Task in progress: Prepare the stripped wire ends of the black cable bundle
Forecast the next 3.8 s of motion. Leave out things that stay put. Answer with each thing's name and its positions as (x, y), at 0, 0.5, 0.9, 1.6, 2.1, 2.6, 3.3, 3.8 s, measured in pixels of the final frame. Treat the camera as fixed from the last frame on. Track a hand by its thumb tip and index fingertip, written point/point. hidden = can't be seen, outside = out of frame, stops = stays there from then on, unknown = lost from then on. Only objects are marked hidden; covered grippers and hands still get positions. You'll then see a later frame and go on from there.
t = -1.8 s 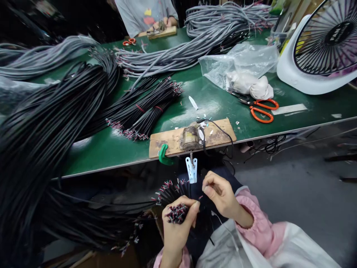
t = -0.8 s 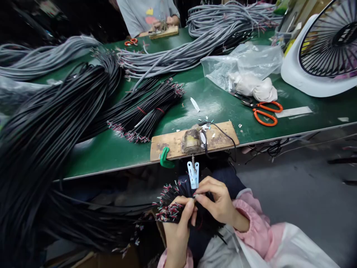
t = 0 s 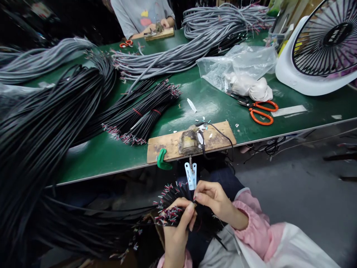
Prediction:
black cable bundle with stripped ends: (172, 214) (171, 214) (175, 222) (174, 215) (175, 214) (167, 218) (167, 205) (168, 206)
left hand: (192, 202)/(193, 213) (192, 200)/(193, 212) (199, 206)/(197, 217) (194, 201)/(195, 209) (194, 202)/(195, 210) (193, 203)/(191, 210) (193, 193)/(193, 199) (193, 193)/(192, 200)
right hand: (195, 195)/(195, 201) (196, 199)/(193, 200) (198, 200)/(200, 206) (195, 200)/(195, 196) (197, 197)/(193, 197) (196, 173)/(196, 182) (193, 164)/(184, 181) (197, 167)/(189, 184)

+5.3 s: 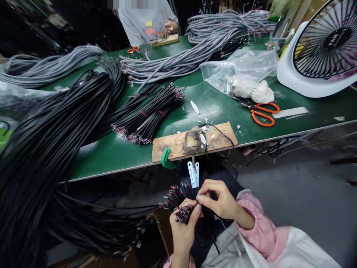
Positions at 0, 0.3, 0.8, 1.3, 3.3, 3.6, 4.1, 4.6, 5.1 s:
right hand: (196, 197)/(197, 202) (197, 197)/(198, 203) (197, 200)/(197, 204) (198, 198)/(199, 200) outside (207, 200)/(204, 203) (204, 200)/(202, 206) (202, 196)/(197, 202) (202, 187)/(202, 189)

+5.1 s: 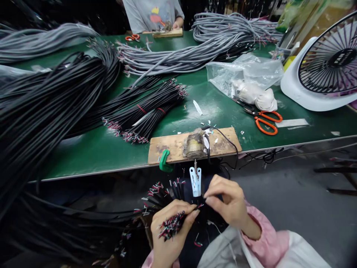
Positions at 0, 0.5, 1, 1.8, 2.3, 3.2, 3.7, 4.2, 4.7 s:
black cable bundle with stripped ends: (173, 224) (163, 229) (168, 217) (174, 229) (183, 229) (176, 237) (176, 227) (173, 235) (175, 236)
left hand: (196, 208)/(197, 214) (191, 208)/(191, 217) (193, 200)/(194, 207) (195, 214)/(197, 221) (200, 215)/(199, 231) (195, 219)/(198, 232) (194, 212)/(193, 221) (193, 218)/(194, 223) (195, 220)/(195, 225)
right hand: (204, 196)/(203, 198) (197, 176)/(195, 186) (199, 172)/(191, 185) (201, 208)/(199, 209) (193, 218)/(191, 218) (200, 213)/(193, 216) (199, 205)/(200, 216) (202, 206)/(199, 212) (204, 214)/(195, 212)

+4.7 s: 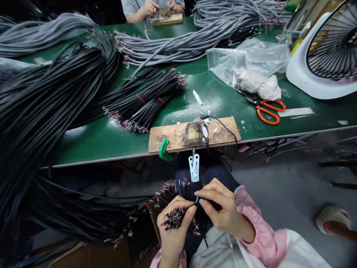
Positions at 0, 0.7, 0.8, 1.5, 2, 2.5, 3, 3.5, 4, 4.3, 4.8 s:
black cable bundle with stripped ends: (175, 217) (175, 217) (174, 217) (172, 214) (175, 210) (171, 206) (174, 209) (174, 211) (175, 223) (178, 216) (181, 212)
left hand: (194, 205)/(195, 210) (194, 202)/(195, 209) (192, 203)/(194, 212) (192, 201)/(194, 212) (193, 197)/(192, 208) (190, 195)/(189, 205) (192, 198)/(192, 208) (193, 200)/(193, 197) (193, 200)/(196, 204) (192, 189)/(197, 193) (195, 187)/(200, 189)
right hand: (203, 199)/(194, 197) (206, 207)/(195, 200) (205, 202)/(195, 197) (194, 200)/(192, 199) (199, 195)/(193, 200) (194, 197)/(192, 200) (195, 196)/(190, 189) (194, 200)/(195, 201) (202, 163)/(194, 175) (197, 156)/(184, 173) (205, 154)/(194, 173)

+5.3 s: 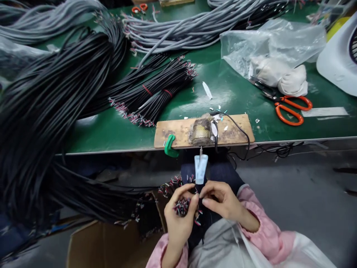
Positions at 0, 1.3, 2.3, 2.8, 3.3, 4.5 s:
black cable bundle with stripped ends: (182, 206) (207, 241) (184, 214) (185, 213) (183, 212) (182, 216)
left hand: (195, 194)/(193, 190) (199, 246)/(217, 237) (199, 203)/(201, 209) (201, 203)/(201, 211) (199, 203)/(201, 207) (198, 206)/(200, 209)
right hand: (201, 204)/(199, 199) (173, 211)/(173, 198) (204, 200)/(203, 206) (203, 200)/(200, 204) (205, 197)/(202, 201) (205, 201)/(202, 207)

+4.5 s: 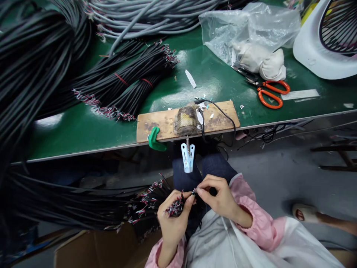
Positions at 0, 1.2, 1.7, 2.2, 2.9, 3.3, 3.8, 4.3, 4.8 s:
black cable bundle with stripped ends: (176, 206) (174, 205) (167, 200) (162, 211) (169, 199) (165, 200) (173, 202) (169, 207) (167, 204)
left hand: (191, 195)/(193, 198) (192, 194)/(192, 194) (189, 192)/(189, 200) (188, 188)/(188, 195) (192, 174)/(194, 179) (189, 181)/(188, 184) (185, 190)/(184, 191) (189, 190)/(189, 201) (186, 189)/(189, 195)
right hand: (198, 189)/(195, 195) (190, 192)/(192, 196) (187, 194)/(189, 193) (189, 154)/(191, 165) (193, 144)/(178, 165) (194, 174)/(188, 179) (184, 171)/(188, 175) (186, 185)/(186, 188) (191, 182)/(186, 187)

